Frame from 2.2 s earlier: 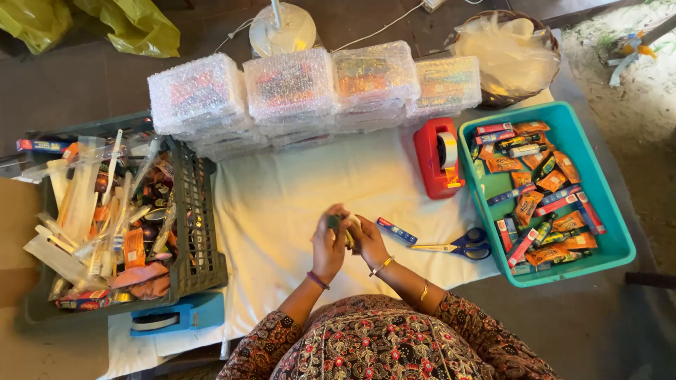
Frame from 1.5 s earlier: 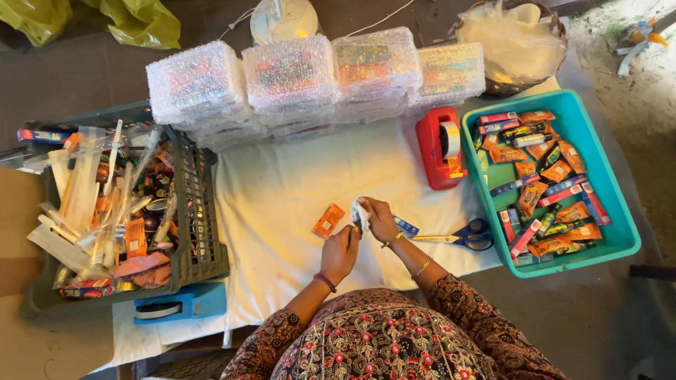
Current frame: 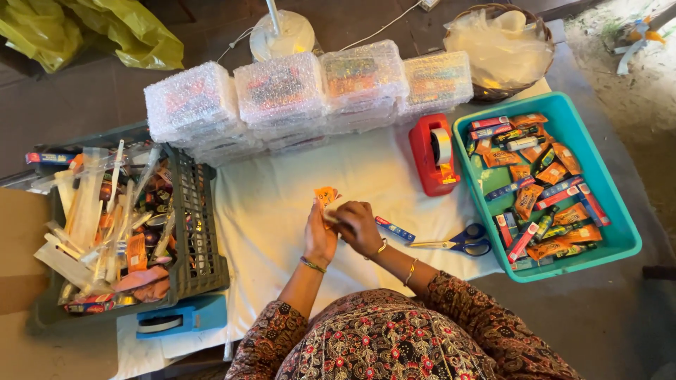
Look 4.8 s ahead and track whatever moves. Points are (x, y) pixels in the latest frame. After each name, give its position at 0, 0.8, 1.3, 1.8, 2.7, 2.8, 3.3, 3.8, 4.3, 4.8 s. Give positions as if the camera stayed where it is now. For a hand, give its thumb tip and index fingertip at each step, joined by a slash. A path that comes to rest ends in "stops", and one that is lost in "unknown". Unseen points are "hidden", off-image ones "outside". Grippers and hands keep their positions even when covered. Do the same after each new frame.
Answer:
orange soap packet: (326, 198) (326, 192) (322, 193) (318, 196) (329, 195) (328, 197) (320, 204) (323, 216) (326, 226) (316, 213)
white wiping cloth: (333, 210) (330, 201) (324, 210) (324, 213) (336, 213) (329, 214) (320, 219) (314, 221) (352, 218) (316, 216)
left hand: (314, 200)/(332, 192) (308, 199)/(331, 184) (297, 200)/(325, 186) (298, 205)/(322, 188) (303, 204)/(334, 187) (307, 207)/(335, 189) (299, 214)/(328, 198) (299, 221)/(325, 201) (315, 215)/(325, 209) (306, 208)/(333, 195)
right hand: (334, 228)/(330, 214) (337, 216)/(327, 197) (329, 229)/(322, 203) (327, 233)/(321, 206) (339, 234)/(334, 209) (333, 233)/(327, 209) (324, 236)/(319, 211) (319, 235)/(312, 209) (356, 210)/(352, 194) (320, 219)/(317, 196)

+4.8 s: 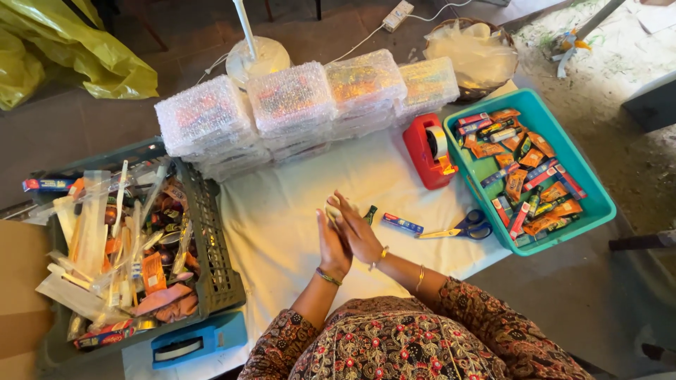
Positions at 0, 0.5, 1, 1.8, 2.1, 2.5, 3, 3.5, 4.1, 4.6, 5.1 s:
orange soap packet: (328, 217) (319, 202) (311, 205) (317, 208) (316, 207) (314, 205) (318, 203) (321, 201) (324, 201) (327, 200) (327, 210)
white wiping cloth: (333, 216) (334, 210) (327, 211) (330, 218) (328, 211) (333, 209) (344, 212) (357, 216) (331, 206) (365, 237) (395, 217)
left hand: (318, 212)/(341, 198) (298, 196)/(324, 179) (283, 197)/(309, 174) (292, 200)/(319, 181) (303, 201)/(330, 186) (297, 201)/(322, 183) (316, 200)/(330, 201) (311, 192)/(321, 182) (322, 209)/(338, 197) (314, 190)/(324, 182) (325, 226)/(326, 226)
right hand: (338, 218)/(331, 198) (341, 226)/(332, 200) (330, 237)/(319, 214) (336, 233)/(327, 208) (335, 220)/(325, 197) (330, 234)/(318, 210) (340, 216)/(337, 200) (354, 217)/(351, 198) (334, 214)/(329, 189) (380, 231)/(374, 213) (396, 220)/(397, 205)

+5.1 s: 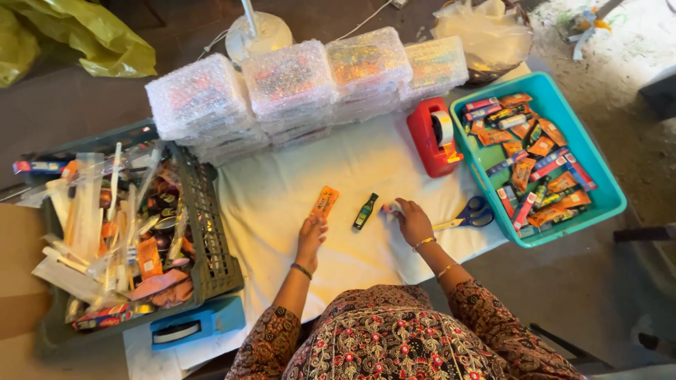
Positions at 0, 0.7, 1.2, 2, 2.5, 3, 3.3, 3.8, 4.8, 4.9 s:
white wiping cloth: (393, 211) (428, 213) (353, 221) (349, 241) (352, 222) (353, 214) (341, 231) (340, 229) (352, 205) (353, 207)
small blue and red toothpaste box: (397, 224) (393, 237) (340, 208) (340, 210) (345, 217) (345, 228) (337, 216) (341, 215) (342, 227) (341, 224)
left hand: (322, 218)/(323, 218) (386, 240)/(388, 238) (345, 215)/(349, 208) (324, 212)/(342, 209) (328, 215)/(349, 223) (330, 223)/(351, 220) (320, 218)/(340, 229) (326, 220)/(343, 228) (327, 217)/(343, 223) (320, 214)/(344, 210)
right hand: (394, 215)/(396, 199) (426, 207)/(428, 192) (358, 218)/(352, 200) (350, 238)/(338, 226) (349, 224)/(342, 212) (350, 222)/(341, 206) (345, 234)/(333, 220) (349, 241)/(335, 225) (350, 211)/(344, 193) (354, 218)/(344, 200)

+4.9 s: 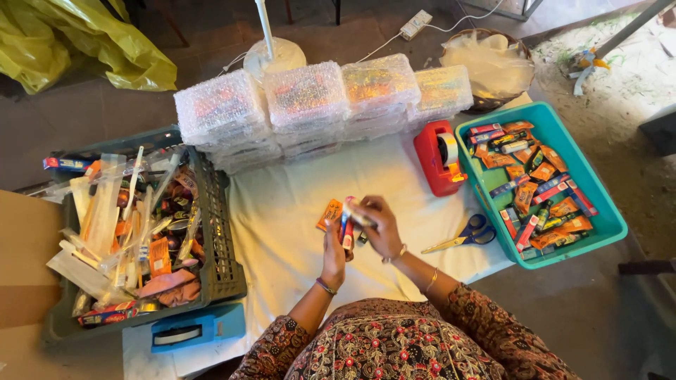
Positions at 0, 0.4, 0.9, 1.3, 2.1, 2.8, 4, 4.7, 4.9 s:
white wiping cloth: (359, 214) (366, 203) (357, 223) (349, 242) (357, 221) (349, 245) (369, 211) (348, 253) (367, 225)
left hand: (326, 220)/(350, 218) (365, 232)/(359, 220) (330, 222)/(345, 226) (327, 222)/(344, 228) (330, 222)/(347, 236) (321, 229)/(336, 229) (348, 238)/(360, 250) (325, 231)/(337, 238) (341, 236)/(348, 254)
right hand: (359, 225)/(350, 206) (362, 206)/(363, 195) (358, 230)/(351, 212) (356, 248)/(342, 231) (359, 233)/(351, 211) (351, 250)/(338, 234) (366, 214)/(363, 199) (350, 261)/(339, 240) (362, 230)/(360, 211)

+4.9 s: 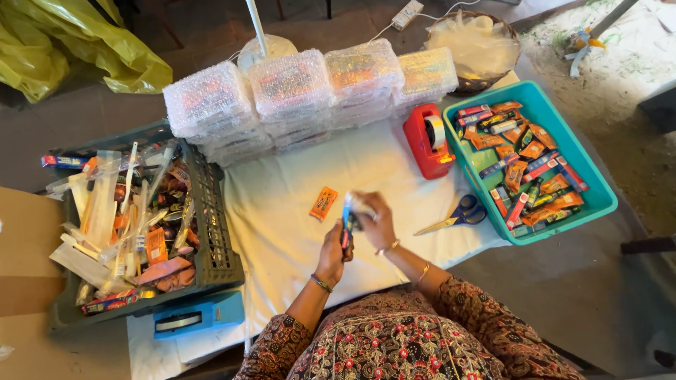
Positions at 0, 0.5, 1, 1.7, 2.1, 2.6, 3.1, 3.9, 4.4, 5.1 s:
white wiping cloth: (360, 207) (364, 213) (393, 195) (406, 195) (406, 195) (406, 195) (406, 195) (392, 195) (390, 207) (401, 227)
small blue and red toothpaste box: (346, 218) (354, 231) (377, 214) (342, 211) (342, 211) (342, 211) (342, 211) (342, 211) (342, 211) (333, 202)
bubble-wrapped plastic box: (363, 71) (363, 71) (363, 71) (363, 71) (369, 82) (373, 74) (367, 81) (359, 86) stops
left hand: (337, 220)/(345, 237) (360, 243)/(361, 242) (384, 230)/(369, 207) (381, 143)/(371, 119) (384, 117)/(390, 52) (384, 101)/(388, 46) (377, 110)/(386, 59) (368, 214)/(363, 178) (307, 278)/(286, 261) (347, 222)/(333, 208)
right hand: (357, 213)/(353, 193) (358, 209)/(354, 206) (390, 188)/(386, 192) (400, 97)/(407, 86) (401, 97)/(401, 92) (401, 96)/(395, 104) (396, 104)/(383, 116) (391, 201)/(390, 193) (392, 223)/(387, 201) (406, 221)/(396, 215)

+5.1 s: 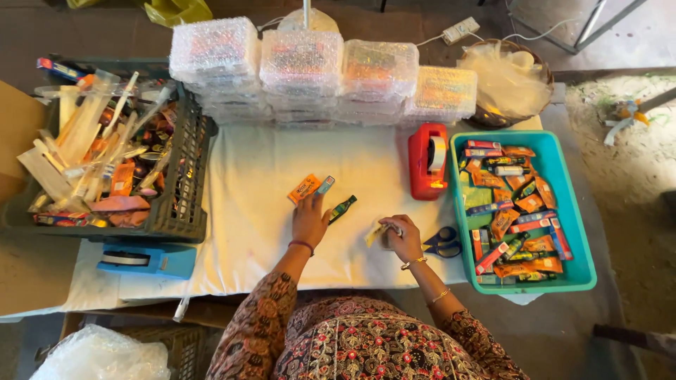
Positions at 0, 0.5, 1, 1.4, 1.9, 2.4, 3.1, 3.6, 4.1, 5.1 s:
orange soap packet: (304, 189) (304, 189) (304, 189) (304, 189) (304, 189) (304, 189) (304, 189) (304, 189) (309, 193) (350, 224)
white wiping cloth: (380, 232) (371, 223) (382, 209) (373, 219) (361, 233) (352, 230) (368, 210) (354, 220) (383, 234) (354, 205)
small blue and red toothpaste box: (323, 188) (325, 196) (352, 206) (376, 215) hidden hidden (348, 218) (339, 197) (323, 203) (323, 203)
left hand: (330, 212)/(321, 194) (322, 215)/(316, 195) (367, 244)/(363, 241) (359, 230)/(350, 221) (353, 240)/(340, 209) (349, 232)/(334, 199) (336, 215)/(321, 199) (346, 209)/(332, 196) (306, 206)/(297, 195) (345, 231)/(351, 219)
right hand: (390, 230)/(382, 220) (377, 238)/(377, 216) (362, 235)/(351, 219) (357, 231)/(344, 215) (365, 241)/(350, 216) (356, 222)/(349, 216) (355, 223)/(362, 207) (340, 230)/(348, 231) (386, 243)/(377, 220) (354, 210)/(352, 200)

